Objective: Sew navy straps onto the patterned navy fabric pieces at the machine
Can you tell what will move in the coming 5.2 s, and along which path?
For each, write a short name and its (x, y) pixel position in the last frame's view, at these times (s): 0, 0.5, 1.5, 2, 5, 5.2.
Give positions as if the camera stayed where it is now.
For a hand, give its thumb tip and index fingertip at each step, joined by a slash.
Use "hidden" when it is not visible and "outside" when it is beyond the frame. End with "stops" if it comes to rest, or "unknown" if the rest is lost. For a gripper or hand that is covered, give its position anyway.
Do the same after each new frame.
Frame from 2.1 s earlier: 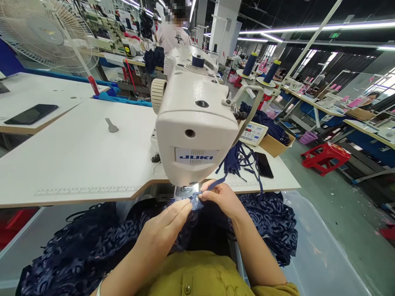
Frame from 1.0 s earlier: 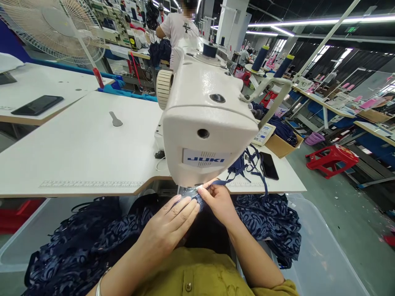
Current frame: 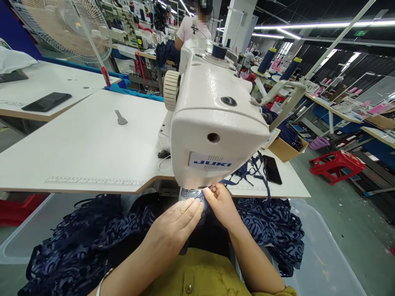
patterned navy fabric piece: (199, 210) (205, 212) (205, 215) (202, 216) (144, 257) (211, 240)
navy strap: (227, 183) (233, 179) (232, 184) (231, 185) (129, 227) (180, 227)
left hand: (189, 220)/(204, 209) (201, 212)/(203, 199) (204, 207)/(202, 195) (201, 210)/(198, 197) (124, 229)/(134, 222) (175, 232)/(179, 231)
right hand: (204, 188)/(208, 193) (204, 181)/(201, 186) (199, 178)/(195, 183) (199, 176)/(192, 176) unknown

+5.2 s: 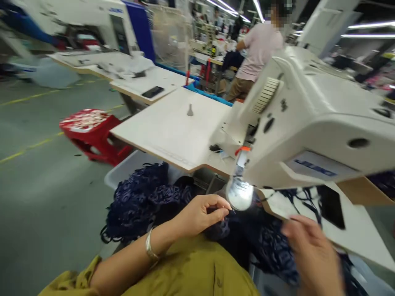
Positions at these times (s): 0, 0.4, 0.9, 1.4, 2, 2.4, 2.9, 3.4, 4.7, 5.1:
patterned navy fabric piece: (262, 237) (233, 236) (238, 238) (244, 239) (240, 232) (245, 236) (244, 237) (245, 228) (247, 224) (248, 222)
navy strap: (232, 210) (240, 218) (242, 222) (246, 231) (254, 213) (267, 239) (265, 238) (255, 195) (246, 189) (245, 188)
left hand: (229, 213)/(230, 214) (237, 216)/(235, 221) (236, 222)/(238, 231) (238, 232)/(239, 239) (244, 218)/(238, 216) (244, 226)/(249, 225) (242, 224)/(246, 223) (237, 206)/(242, 197) (245, 203)/(253, 194) (244, 203)/(252, 194)
right hand: (276, 221)/(273, 218) (243, 222)/(241, 221) (245, 223)/(240, 224) (252, 216)/(246, 218) (256, 226)/(247, 221) (255, 226)/(256, 228) (254, 226)/(255, 225) (250, 200)/(248, 196) (253, 179)/(246, 177) (252, 179)/(247, 177)

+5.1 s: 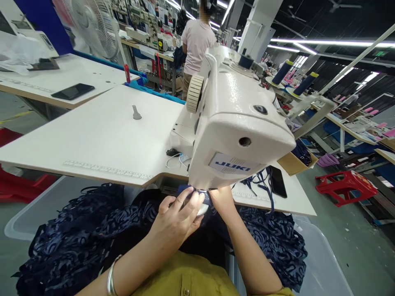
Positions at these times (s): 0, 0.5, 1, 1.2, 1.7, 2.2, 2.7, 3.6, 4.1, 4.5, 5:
patterned navy fabric piece: (206, 229) (189, 245) (189, 245) (217, 232) (212, 227) (199, 232) (198, 227) (205, 215) stops
left hand: (201, 210)/(207, 198) (200, 215)/(200, 198) (200, 216)/(204, 201) (189, 243)/(194, 243) (195, 227)/(197, 222) (195, 230)/(193, 232) (198, 238)/(196, 236) (194, 213)/(207, 204) (192, 208)/(202, 198) (191, 208)/(204, 197) (189, 208)/(200, 197)
right hand: (208, 181)/(203, 181) (190, 204)/(187, 202) (192, 230)/(189, 226) (236, 222)/(228, 230) (222, 207)/(207, 211) (203, 212)/(203, 221) (203, 213)/(201, 222) (212, 189)/(212, 187) (212, 183)/(213, 188) (212, 184)/(212, 190) (211, 184)/(206, 184)

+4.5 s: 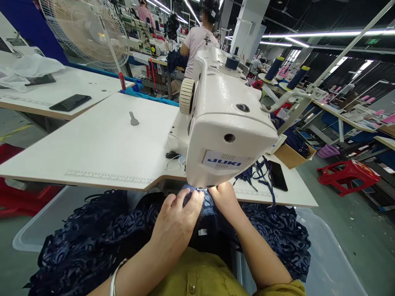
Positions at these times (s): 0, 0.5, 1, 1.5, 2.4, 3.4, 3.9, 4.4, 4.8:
patterned navy fabric piece: (207, 210) (206, 210) (207, 211) (206, 215) (206, 215) (209, 211) (234, 263) (202, 224) (204, 229)
navy strap: (271, 187) (271, 187) (271, 187) (271, 187) (271, 187) (271, 187) (271, 187) (275, 187) (255, 181)
left hand: (192, 207)/(203, 195) (190, 206)/(200, 196) (207, 214)/(204, 196) (191, 216)/(208, 203) (194, 210)/(205, 197) (203, 217)/(207, 197) unknown
right hand: (211, 182)/(212, 188) (210, 182)/(206, 183) (212, 182)/(210, 183) (211, 188)/(213, 188) (212, 185)/(211, 183) (213, 198)/(215, 214) (237, 237)/(227, 241) (276, 200)/(278, 205) (254, 184)/(243, 187)

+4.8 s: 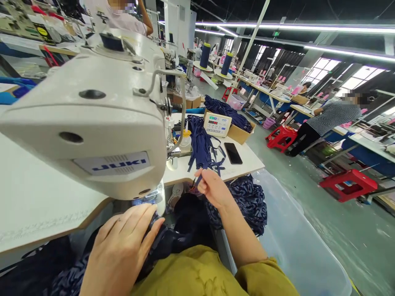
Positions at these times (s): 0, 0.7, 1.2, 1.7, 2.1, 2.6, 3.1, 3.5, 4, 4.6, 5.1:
patterned navy fabric piece: (157, 240) (146, 247) (148, 243) (150, 240) (154, 235) (156, 233) (154, 233) (152, 237) (155, 235) (156, 232) (155, 229)
navy strap: (207, 169) (187, 177) (187, 179) (185, 170) (190, 172) (191, 171) (190, 171) (190, 172) (156, 199) (156, 199) (152, 199)
left hand: (157, 229)/(158, 212) (146, 231)/(155, 218) (150, 228)/(159, 214) (151, 222)/(159, 210) (152, 218)/(157, 206) (153, 216)/(157, 203) (149, 218)/(155, 204) (147, 219)/(153, 206) (151, 219)/(158, 205) (151, 217)/(158, 203) (145, 221)/(154, 205)
right hand: (202, 172)/(195, 178) (158, 202)/(160, 195) (158, 200)/(160, 194) (159, 187)/(158, 181) (154, 185)/(150, 180) (152, 183)/(150, 180) (149, 183)/(147, 176) (151, 182)/(146, 179) (154, 186)/(149, 183) (154, 185)/(148, 184) (163, 186)/(163, 193)

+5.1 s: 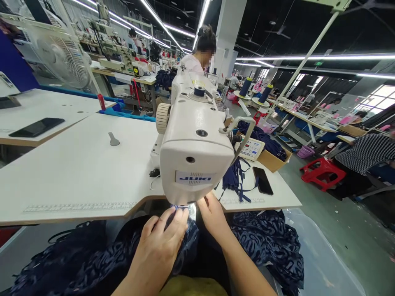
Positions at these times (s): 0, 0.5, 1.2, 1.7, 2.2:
patterned navy fabric piece: (188, 238) (190, 248) (180, 245) (191, 239) (193, 238)
navy strap: (188, 207) (195, 221) (181, 214) (189, 208) (188, 208)
left hand: (181, 227)/(190, 214) (187, 230)/(195, 213) (172, 231)/(177, 216) (184, 230)/(193, 214) (187, 227)/(193, 213)
right hand: (199, 198)/(198, 205) (197, 225)/(196, 233) (188, 215)/(186, 215) (197, 208)/(199, 207) (196, 207)/(198, 206)

